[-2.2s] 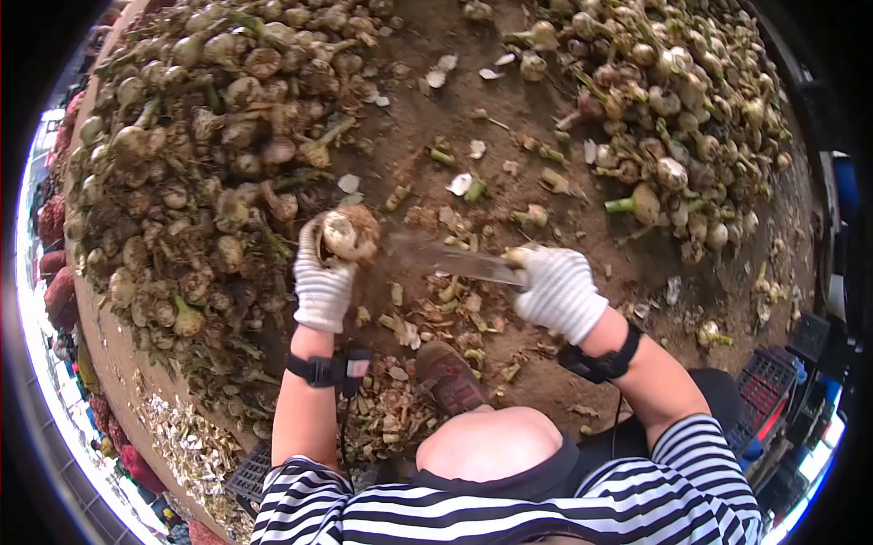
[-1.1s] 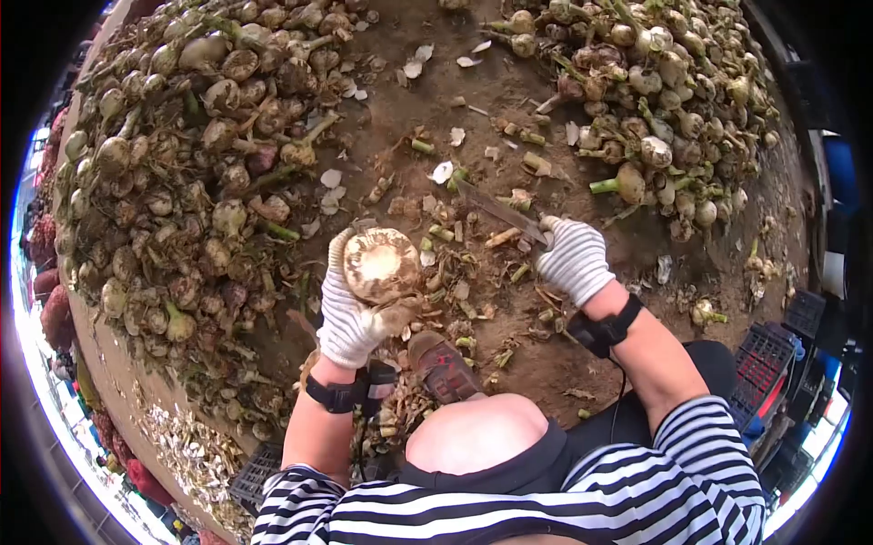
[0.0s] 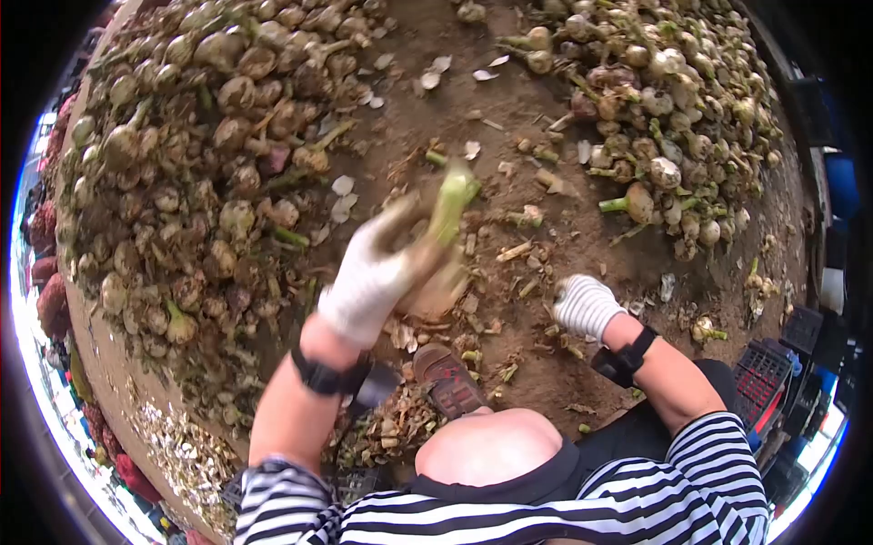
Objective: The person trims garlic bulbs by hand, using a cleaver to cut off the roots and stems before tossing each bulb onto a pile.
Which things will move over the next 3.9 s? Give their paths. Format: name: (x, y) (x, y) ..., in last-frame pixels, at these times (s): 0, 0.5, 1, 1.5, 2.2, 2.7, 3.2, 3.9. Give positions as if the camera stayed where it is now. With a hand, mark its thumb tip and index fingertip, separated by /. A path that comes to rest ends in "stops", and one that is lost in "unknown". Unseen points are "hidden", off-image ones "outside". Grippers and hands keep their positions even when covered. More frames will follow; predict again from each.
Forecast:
cleaver: (506, 245) (531, 239) (482, 273) (428, 306) (497, 237) (478, 247) (476, 279) (588, 201)
garlic bulb with thick green stem: (434, 283) (560, 229) stops
garlic bulb: (284, 214) (341, 185) (429, 244) (427, 265) (389, 263) (412, 305) (441, 319) hidden
left hand: (448, 243)/(451, 203) (342, 197)/(339, 165) (440, 274)/(420, 225) (445, 302)/(423, 249) (420, 301)/(386, 232) (370, 270)/(416, 250) (456, 298)/(461, 280) (552, 179)/(539, 150)
right hand: (556, 304)/(556, 295) (552, 290)/(554, 274) (537, 295)/(528, 279) (505, 313)/(501, 294) (537, 279)/(535, 265) (523, 298)/(520, 285) (527, 307)/(522, 292) (573, 252)/(576, 251)

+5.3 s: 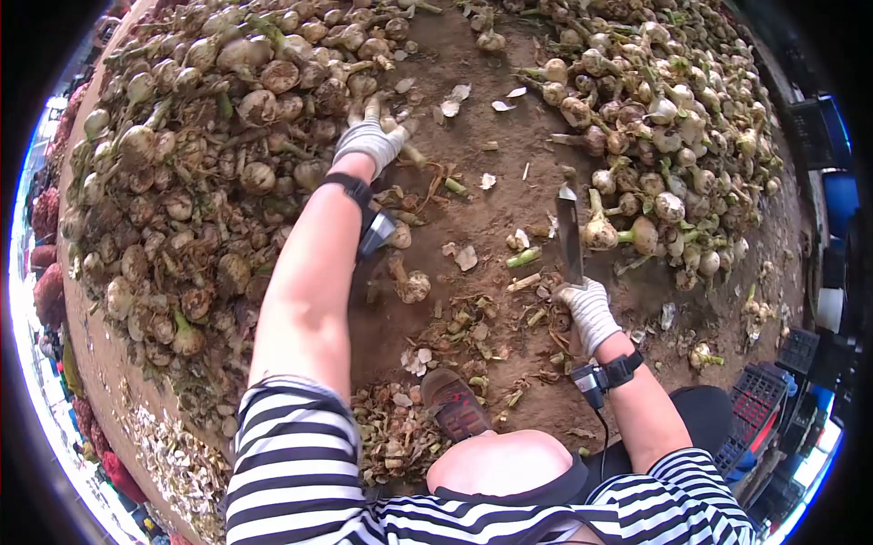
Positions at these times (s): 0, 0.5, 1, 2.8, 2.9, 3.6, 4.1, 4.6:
cleaver: (569, 237) (544, 286) (446, 327) (547, 261) (543, 269) (449, 334) (534, 284) (480, 299)
garlic bulb: (386, 127) (366, 276) (431, 294) (569, 206) stops
garlic bulb: (415, 286) (415, 286) hidden hidden hidden (447, 295) (414, 275) (449, 321)
left hand: (414, 136)/(375, 103) (376, 293)/(350, 250) (460, 333)/(435, 284) (460, 283)/(511, 257) (414, 284)/(420, 254) (490, 333)/(465, 280) (455, 306)/(424, 246) (474, 330)/(476, 310)
right hand: (556, 293)/(559, 288) (546, 305)/(541, 300) (511, 335)/(510, 318) (557, 312)/(555, 302) (556, 317)/(555, 308) (515, 340)/(517, 324) (555, 310)/(549, 297) (532, 330)/(528, 315)

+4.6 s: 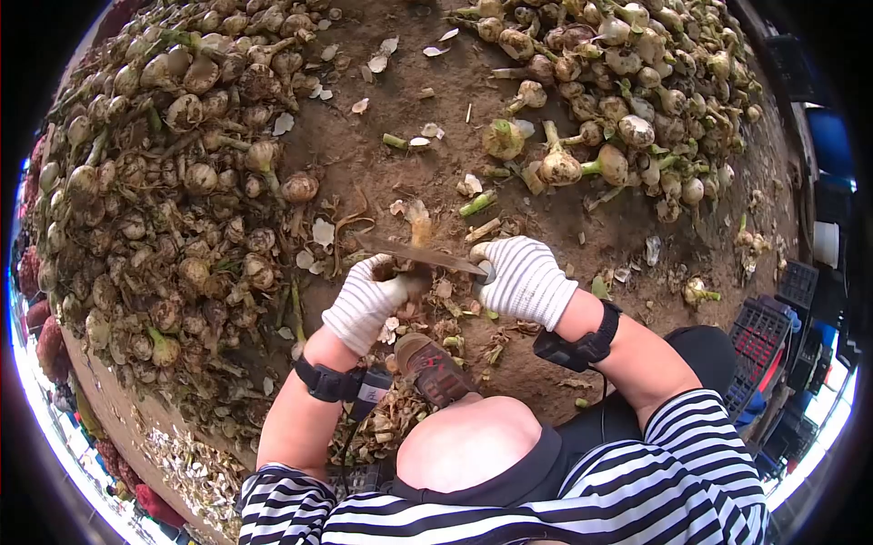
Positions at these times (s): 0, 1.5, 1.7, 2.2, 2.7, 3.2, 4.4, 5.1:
cleaver: (426, 256) (425, 270) (404, 297) (448, 282) (442, 237) (494, 245) (383, 301) (499, 242)
pinkish garlic bulb: (300, 187) (400, 236) (409, 254) (395, 288) (382, 269) (374, 265) (560, 109) (560, 109)
garlic bulb: (263, 155) (263, 155) (263, 155) (263, 155) (263, 155) (263, 155) (379, 255) (347, 247)
left hand: (421, 291)/(424, 269) (422, 262)/(397, 205) (430, 275)/(407, 223) (422, 296)/(408, 269) (375, 289)/(379, 235) (383, 266)/(383, 239) (400, 283)/(378, 231) (390, 294)/(333, 213)
right hand: (487, 282)/(483, 266) (496, 279)/(491, 263) (481, 297)/(479, 279) (490, 291)/(487, 274) (493, 287)/(484, 263) (524, 271)/(524, 263) (460, 299)/(457, 280) (510, 266)/(499, 250)

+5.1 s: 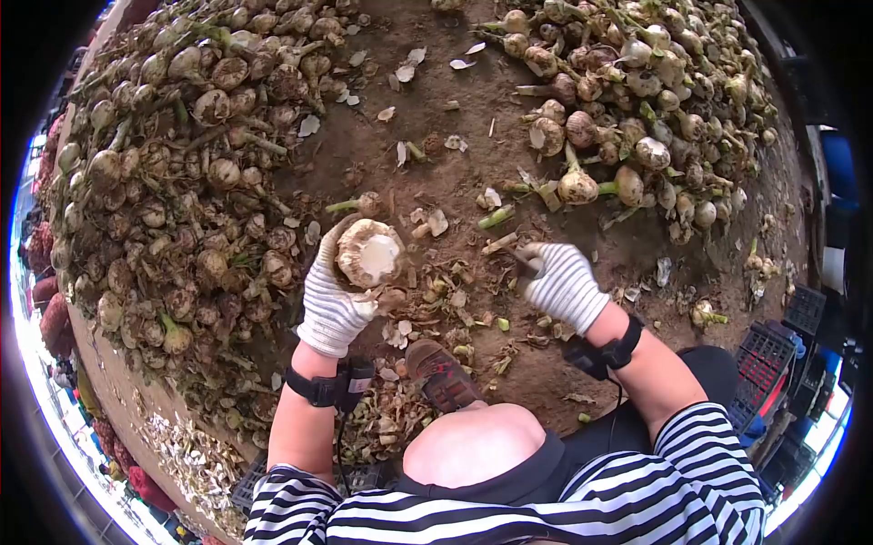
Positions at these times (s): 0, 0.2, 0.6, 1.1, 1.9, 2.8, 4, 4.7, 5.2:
cleaver: (516, 256) (491, 264) (453, 271) (517, 229) (489, 233) (496, 222) (455, 249) (445, 259) (441, 269)
garlic bulb: (370, 252) (392, 274) (414, 295) hidden hidden hidden hidden hidden hidden
garlic bulb: (211, 264) (211, 264) (211, 264) (211, 264) (211, 264) hidden (416, 354) (416, 304) (430, 323)
left hand: (409, 300)/(358, 218) (370, 297)/(387, 243) (419, 290)/(422, 271) (356, 229)/(344, 197) (258, 340)/(224, 305) (326, 271)/(302, 240) (416, 329)/(413, 289) (381, 287)/(416, 262) (431, 297)/(449, 278)
right hand: (524, 280)/(515, 264) (514, 292)/(507, 277) (518, 298)/(515, 287) (539, 273)/(538, 263) (513, 274)/(511, 267) (515, 270)/(518, 257) (504, 277)/(503, 266) (503, 295)/(497, 276) (507, 296)/(499, 281)

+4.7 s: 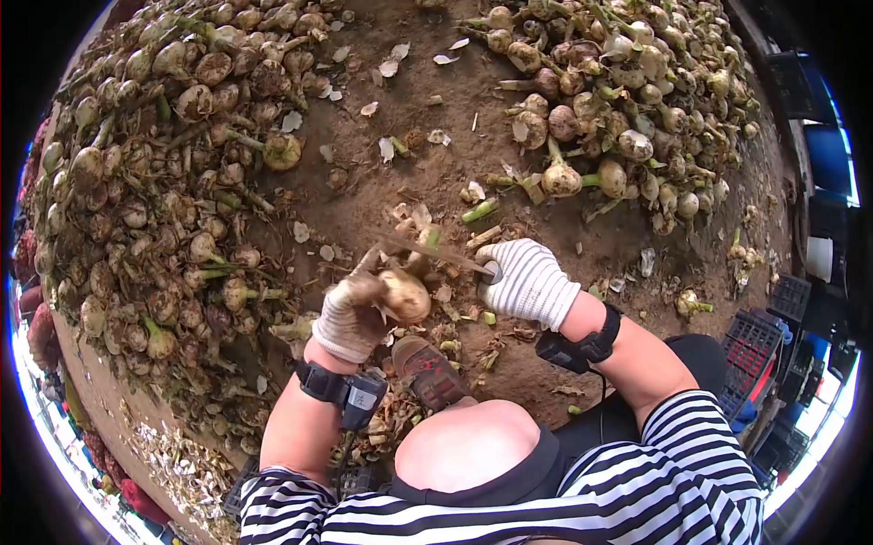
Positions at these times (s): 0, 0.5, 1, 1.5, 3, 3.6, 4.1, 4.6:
cleaver: (431, 252) (427, 262) (494, 252) (510, 239) (406, 284) (463, 217) (476, 223) (486, 229)
garlic bulb: (404, 297) (418, 317) (403, 195) hidden hidden hidden hidden hidden
yellowish garlic bulb: (281, 151) (281, 151) (281, 151) (286, 173) (385, 251) (353, 249) (345, 293) (651, 34)
left hand: (369, 279)/(403, 255) (419, 290)/(436, 271) (368, 152)/(391, 141) (270, 167)/(270, 162) (415, 302)/(380, 232) (361, 276)/(359, 222) (352, 281)/(348, 243) (354, 290)/(317, 270)
right hand: (490, 286)/(483, 268) (494, 288)/(486, 272) (520, 276)/(524, 268) (518, 259)/(514, 243) (482, 286)/(478, 270) (493, 272)/(490, 265) (488, 302)/(489, 300) (504, 277)/(505, 270)

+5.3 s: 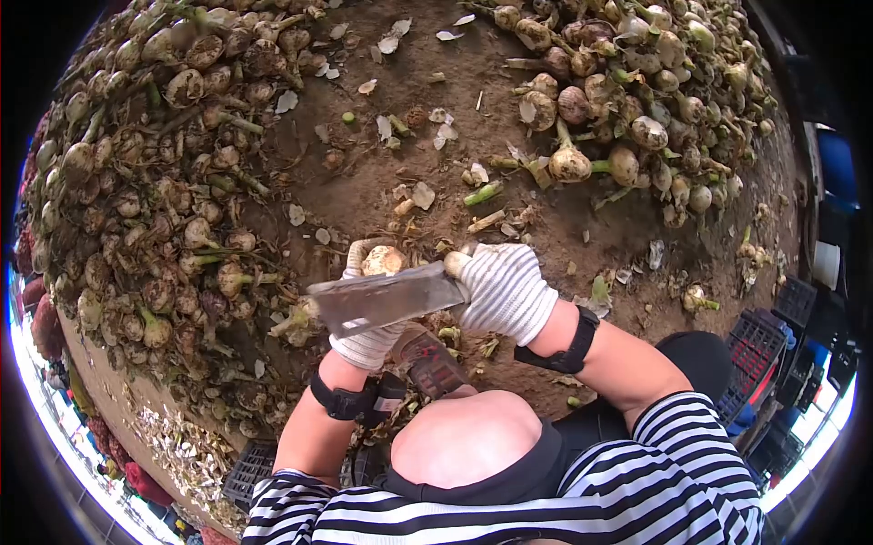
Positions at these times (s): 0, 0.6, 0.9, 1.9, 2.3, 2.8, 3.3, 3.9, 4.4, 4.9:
cleaver: (387, 297) (434, 248) (454, 261) (387, 291) (461, 231) (456, 244) (426, 257) (506, 240) (376, 306) (466, 219)
small garlic bulb: (383, 262) (380, 297) (348, 281) hidden hidden hidden hidden hidden hidden hidden
large garlic bulb: (301, 320) (301, 320) (307, 309) (336, 257) (381, 347) (351, 253) (363, 271) hidden hidden hidden
garlic bulb: hidden hidden hidden hidden hidden hidden hidden (336, 295) (376, 265) (345, 251)
left hand: (401, 280)/(387, 249) (383, 297)/(388, 251) (356, 267)/(355, 251) (350, 269)/(347, 235) (352, 304)/(355, 248) (341, 287)/(352, 223) (386, 270)/(388, 256) (344, 313)/(315, 269) (370, 272)/(371, 241) (378, 273)/(339, 212)
right hand: (471, 288)/(464, 267) (494, 279)/(486, 262) (514, 284)/(514, 272) (461, 292)/(456, 275) (502, 258)/(500, 244) (495, 277)/(487, 256) (497, 278)/(494, 263) (513, 264)/(507, 245) (456, 306)/(454, 284) (513, 260)/(506, 245)

